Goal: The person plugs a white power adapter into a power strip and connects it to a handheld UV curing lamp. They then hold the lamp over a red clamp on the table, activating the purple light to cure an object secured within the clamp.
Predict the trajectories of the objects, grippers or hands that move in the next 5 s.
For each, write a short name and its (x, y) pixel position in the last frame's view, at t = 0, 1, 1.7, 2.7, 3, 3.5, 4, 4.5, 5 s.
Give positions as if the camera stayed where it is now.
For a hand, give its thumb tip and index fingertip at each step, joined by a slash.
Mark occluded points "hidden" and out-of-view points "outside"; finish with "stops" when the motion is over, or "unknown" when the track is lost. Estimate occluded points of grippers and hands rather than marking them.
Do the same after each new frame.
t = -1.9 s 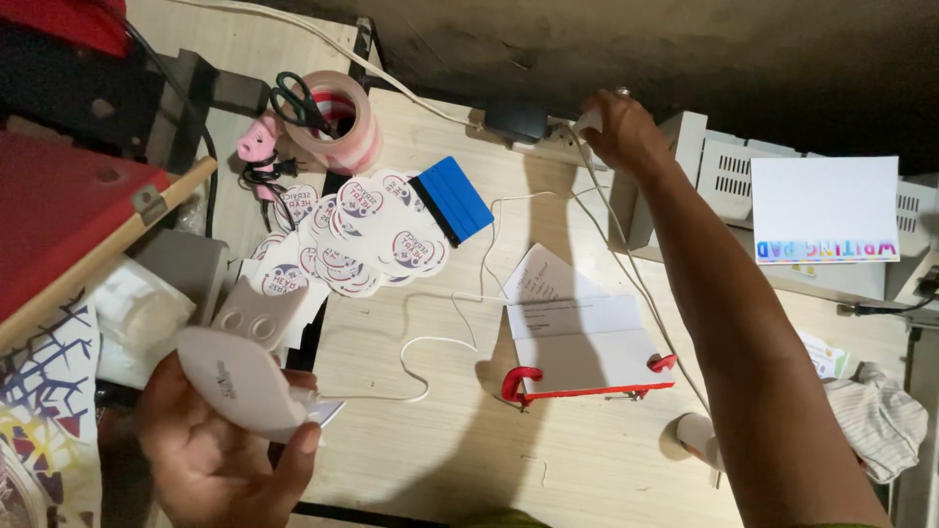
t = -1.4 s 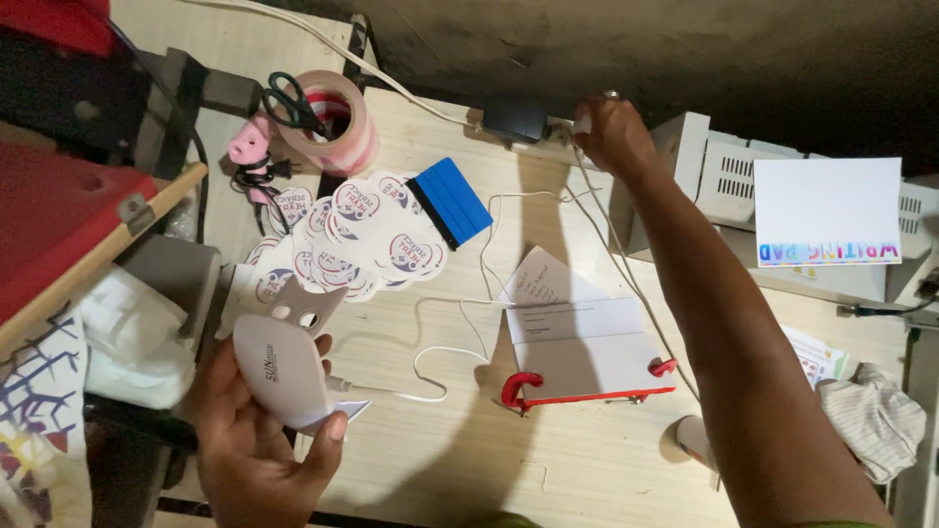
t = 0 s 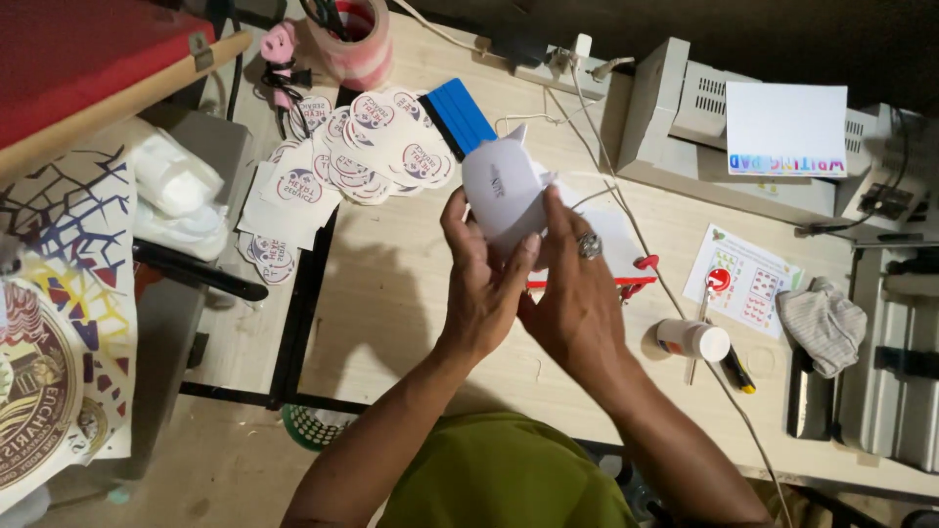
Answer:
white UV curing lamp: (506, 198) (705, 200) (716, 200) (774, 172) (793, 170) (777, 170) (686, 192) (566, 219) (557, 231)
paper pad held in red C-clamps: (605, 257) (578, 267) (575, 270) (587, 275) (583, 265) (552, 252) (550, 256) (518, 265) (515, 267)
left hand: (524, 241)/(465, 186) (504, 276)/(521, 248) (520, 281)/(541, 259) (542, 289)/(565, 267) (552, 278)/(569, 260) (506, 282)/(512, 260) (494, 280)/(495, 255) (510, 275)/(506, 255) (510, 278)/(506, 261)
right hand: (515, 272)/(554, 187) (676, 251)/(714, 190) (732, 239)/(710, 176) (836, 176)/(743, 151) (860, 171)/(768, 147) (848, 166)/(744, 138) (735, 202)/(682, 158) (574, 244)/(590, 191) (567, 270)/(576, 195)

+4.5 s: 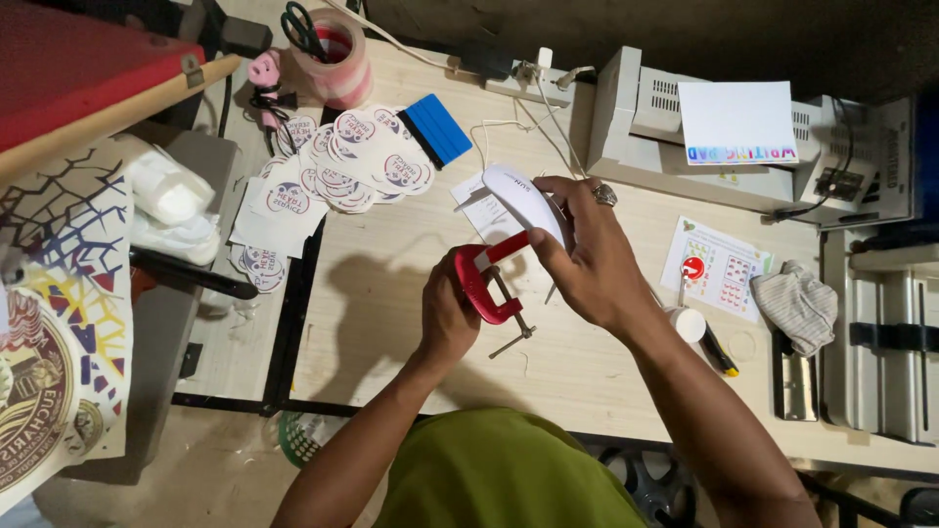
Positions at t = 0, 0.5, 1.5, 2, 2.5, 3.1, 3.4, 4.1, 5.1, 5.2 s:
white UV curing lamp: (528, 210) (520, 220) (541, 217) (524, 219) (521, 218) (520, 219) (517, 221) (506, 238) stops
left hand: (487, 274)/(481, 255) (487, 276)/(482, 260) (482, 266)/(487, 245) (494, 277)/(490, 249) (495, 277)/(488, 249) (488, 280)/(484, 250) (483, 282)/(482, 253) (482, 292)/(477, 262) stops
right hand: (536, 231)/(548, 184) (531, 254)/(535, 188) (568, 252)/(547, 175) (523, 252)/(550, 188) (522, 254)/(545, 188) (517, 255)/(541, 192) (515, 255)/(541, 195) (505, 269)/(530, 217) stops

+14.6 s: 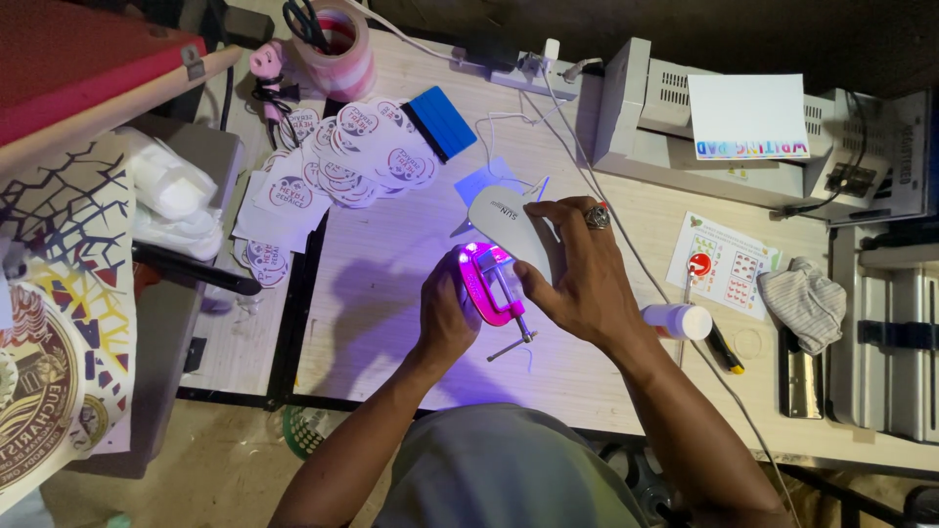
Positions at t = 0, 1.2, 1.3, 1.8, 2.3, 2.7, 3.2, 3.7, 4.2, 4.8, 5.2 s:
white UV curing lamp: (515, 229) (505, 230) (503, 230) (503, 230) (503, 230) (502, 230) (495, 232) stops
right hand: (518, 266)/(538, 208) (512, 274)/(523, 202) (510, 274)/(521, 203) (509, 273)/(519, 202) (509, 273)/(519, 203) (507, 274)/(517, 202) (501, 274)/(509, 206) stops

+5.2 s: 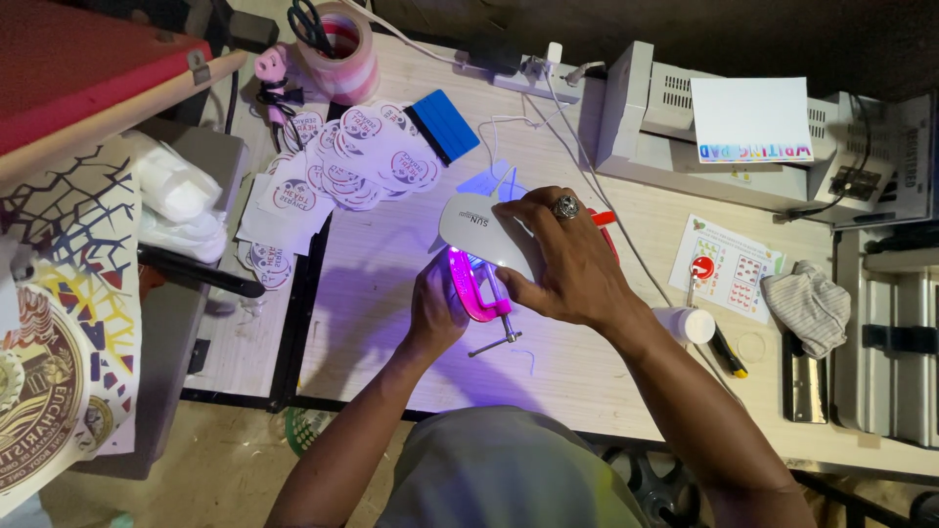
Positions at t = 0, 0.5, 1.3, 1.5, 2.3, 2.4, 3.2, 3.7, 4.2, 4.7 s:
white UV curing lamp: (491, 232) (492, 232) (506, 227) (511, 225) (516, 222) (516, 222) (513, 222) (511, 222) (511, 223) hidden
left hand: (478, 279)/(467, 267) (478, 273)/(470, 265) (478, 285)/(466, 256) (478, 287)/(462, 250) stops
right hand: (498, 275)/(504, 207) (499, 274)/(507, 207) (510, 270)/(519, 202) (515, 266)/(526, 199) stops

